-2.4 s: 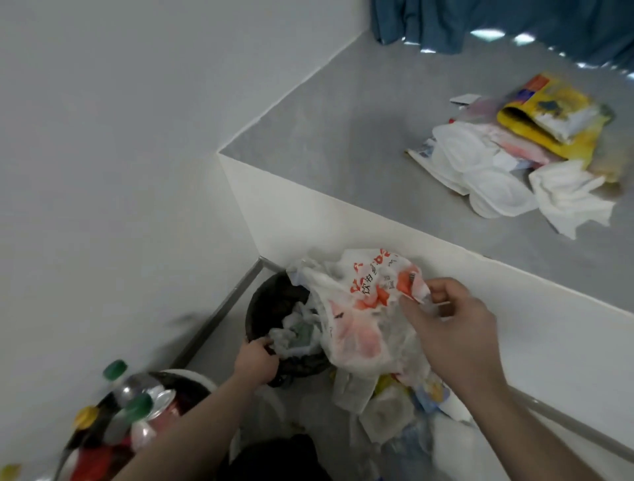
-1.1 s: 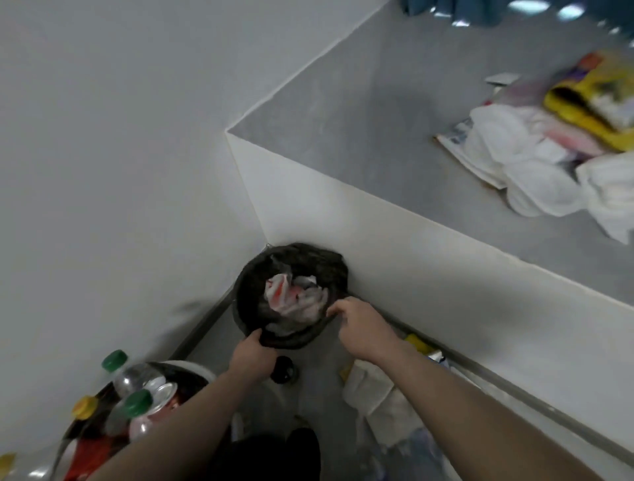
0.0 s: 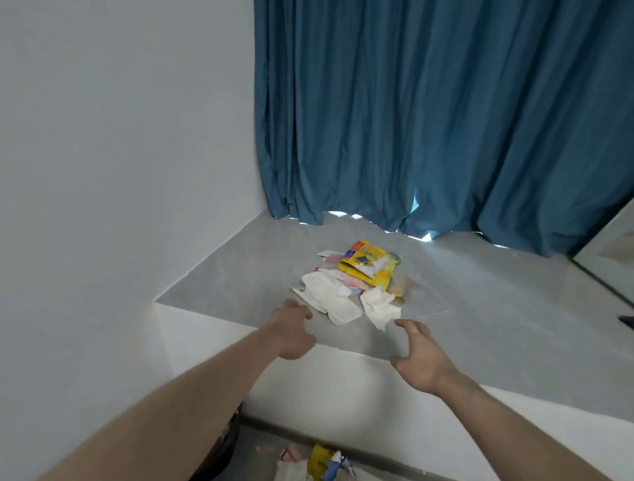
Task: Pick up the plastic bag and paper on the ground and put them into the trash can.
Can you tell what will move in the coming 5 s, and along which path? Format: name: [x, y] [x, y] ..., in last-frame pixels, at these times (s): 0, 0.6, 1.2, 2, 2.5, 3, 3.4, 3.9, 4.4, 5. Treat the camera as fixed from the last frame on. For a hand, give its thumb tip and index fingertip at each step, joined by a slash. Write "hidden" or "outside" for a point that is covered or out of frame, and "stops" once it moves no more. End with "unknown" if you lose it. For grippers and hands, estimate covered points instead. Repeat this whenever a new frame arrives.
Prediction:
white two-cup plastic tray: [332, 297] [332, 294] [331, 291] [302, 279] [190, 352] [202, 410] [191, 400] [191, 400] hidden hidden
crumpled white tissue: [379, 306] [377, 306] [382, 317] [396, 325] [330, 358] [264, 426] [203, 451] [190, 459] [198, 435] [196, 414]
left hand: [313, 337]/[310, 314] [343, 323]/[344, 297] [335, 314]/[343, 307] [303, 311]/[311, 301] [185, 387]/[193, 377] [189, 438]/[195, 424] [150, 439]/[158, 426] [158, 457]/[164, 450] [193, 422]/[200, 405] [260, 388]/[267, 363]
right hand: [394, 360]/[397, 323] [371, 314]/[390, 288] [401, 321]/[401, 326] [404, 319]/[409, 324] [335, 352]/[329, 358] [257, 406]/[259, 411] [204, 425]/[209, 418] [197, 441]/[204, 439] [243, 421]/[251, 393] [328, 374]/[328, 335]

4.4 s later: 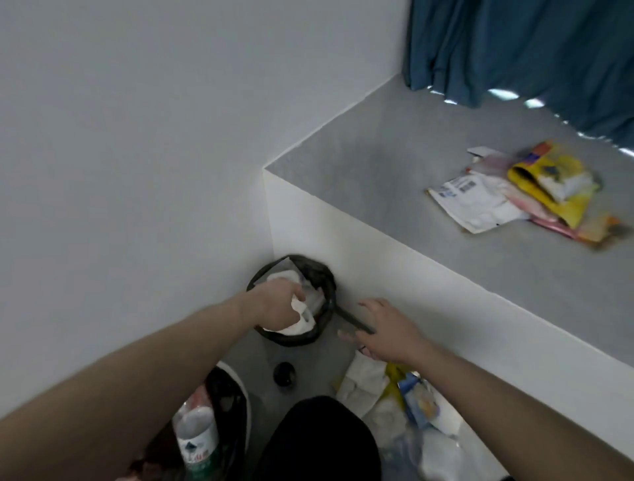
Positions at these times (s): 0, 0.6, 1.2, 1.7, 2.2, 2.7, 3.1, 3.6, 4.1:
crumpled white tissue: [295, 315] [294, 298] stops
white pouch with barcode: [475, 201] [475, 201] [475, 201] [475, 201] [475, 201] [475, 201] [475, 201] [449, 208] [527, 188]
large yellow snack bag: [553, 181] [553, 181] [553, 181] [553, 181] [553, 181] [553, 181] [551, 181] [535, 185] [609, 157]
left hand: [297, 313]/[304, 295] [398, 323]/[409, 292] outside/[604, 128] unknown
right hand: [351, 332]/[359, 301] [511, 343]/[518, 283] unknown

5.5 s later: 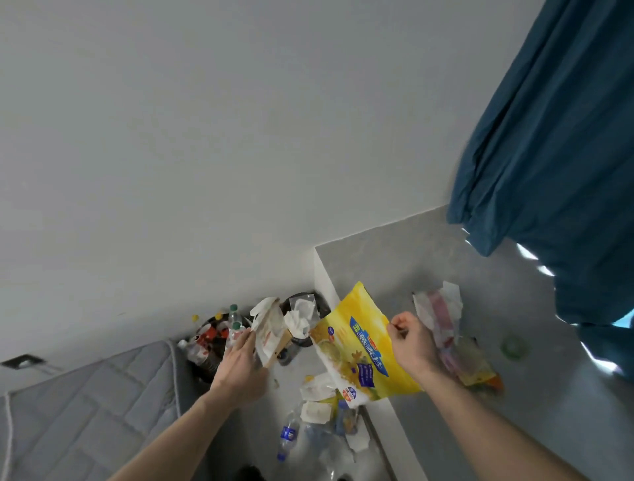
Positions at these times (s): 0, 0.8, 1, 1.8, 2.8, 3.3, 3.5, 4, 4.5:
white pouch with barcode: [269, 330] [295, 300] [302, 303] [304, 297] [304, 297] hidden hidden hidden hidden
large yellow snack bag: [363, 349] [325, 305] [318, 313] [287, 293] [300, 316] [297, 320] stops
left hand: [267, 361]/[257, 326] [286, 305]/[292, 288] [296, 312]/[303, 302] [266, 296]/[272, 291] [275, 306]/[281, 299] [267, 320]/[273, 313] [276, 355]/[285, 338] [305, 401]/[313, 371] [395, 394]/[396, 371]
right hand: [390, 327]/[392, 329] [346, 298]/[346, 298] [339, 303]/[339, 304] [303, 294]/[303, 293] [285, 323]/[300, 317] [308, 338]/[313, 322] [327, 360]/[329, 335] [385, 434]/[401, 403] [472, 424]/[482, 399]

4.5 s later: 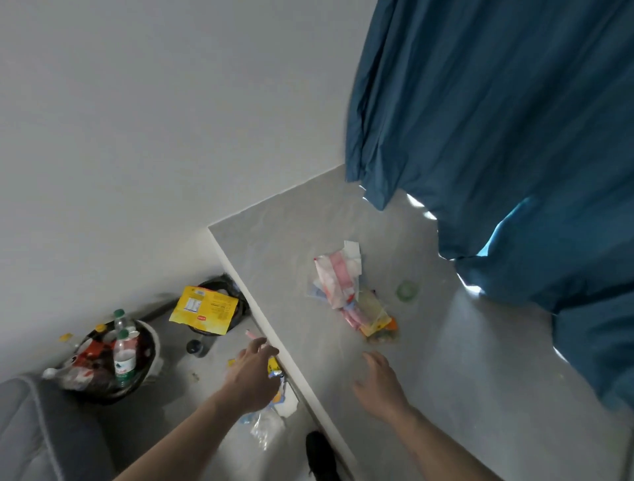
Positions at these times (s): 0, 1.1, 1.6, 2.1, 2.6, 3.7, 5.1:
pink and clear plastic bag: [336, 276] [332, 281] [326, 317] [322, 337] [266, 470] [100, 474] [162, 290]
bunch of yellow and pink wrappers: [369, 315] [368, 321] [391, 348] [405, 357] [374, 405] [240, 403] [201, 306]
flat blue packet: [318, 292] hidden [312, 343] [319, 359] stops
translucent plastic bag: hidden hidden [348, 295] [359, 329] stops
left hand: [276, 378]/[280, 352] [347, 310]/[343, 299] [335, 336]/[324, 313] [320, 349]/[329, 346] outside/[279, 480] outside [147, 303]/[156, 295]
right hand: [355, 383]/[366, 354] [372, 321]/[383, 326] [401, 352]/[409, 358] [417, 381]/[421, 374] [393, 425]/[399, 421] [265, 421]/[269, 404] [210, 315]/[218, 310]

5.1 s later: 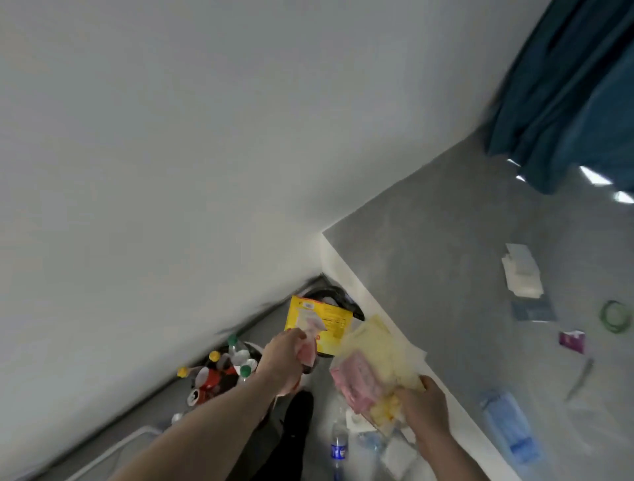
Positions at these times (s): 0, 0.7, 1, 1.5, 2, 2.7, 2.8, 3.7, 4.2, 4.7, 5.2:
large yellow snack bag: [322, 324] [322, 324] [316, 322] [315, 324] [308, 307] stops
pink and clear plastic bag: [307, 339] [327, 308] [324, 308] [322, 308] [317, 327] stops
bunch of yellow and pink wrappers: [374, 372] [342, 313] [330, 313] [331, 318] [339, 322] stops
left hand: [297, 363]/[305, 350] [319, 325]/[322, 306] [323, 322]/[324, 310] [321, 330]/[323, 306] [306, 338]/[311, 322] outside outside outside outside outside outside/[556, 454]
right hand: [397, 392]/[401, 380] [345, 320]/[346, 316] [325, 314]/[323, 319] [325, 317]/[339, 309] [337, 329]/[356, 315] outside outside outside outside outside outside

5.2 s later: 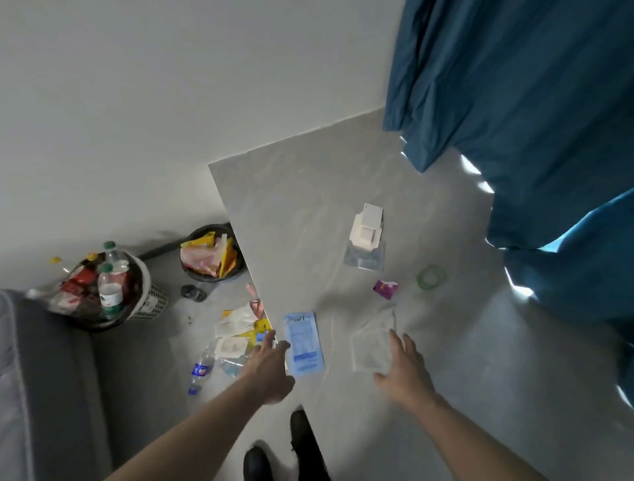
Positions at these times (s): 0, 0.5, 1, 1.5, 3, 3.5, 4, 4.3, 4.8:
flat blue packet: [303, 342] [304, 350] [311, 324] [313, 320] stops
translucent plastic bag: [373, 342] [374, 344] [403, 285] [372, 286] [366, 247] [381, 278] [388, 249] [393, 239] [364, 228]
small purple wrapper: [385, 289] [385, 289] [385, 289] [385, 289] [366, 251] [378, 280] [388, 259] [389, 246] [370, 235]
green ring band: [430, 278] [430, 278] [430, 278] [395, 286] hidden hidden hidden hidden [404, 231]
small clear plastic sleeve: [365, 256] [365, 256] [365, 256] [365, 256] [365, 256] [348, 280] [372, 272] [368, 256] [359, 242]
flattened white carton: [365, 232] [365, 232] [365, 232] [365, 232] [365, 232] [360, 252] [363, 244] [355, 256] [357, 261]
left hand: [290, 379]/[288, 342] [308, 360]/[297, 315] [316, 334]/[302, 292] [311, 329]/[301, 281] [306, 322]/[300, 276] [304, 321]/[300, 279] [303, 323]/[301, 278] [302, 316]/[304, 272] [302, 314]/[305, 271]
right hand: [373, 373]/[393, 331] [371, 356]/[394, 336] [413, 293]/[421, 295] [374, 303]/[392, 292] [361, 244]/[372, 255] [372, 281]/[377, 289] [386, 256]/[387, 263] [387, 241]/[389, 248] [360, 239]/[379, 231]

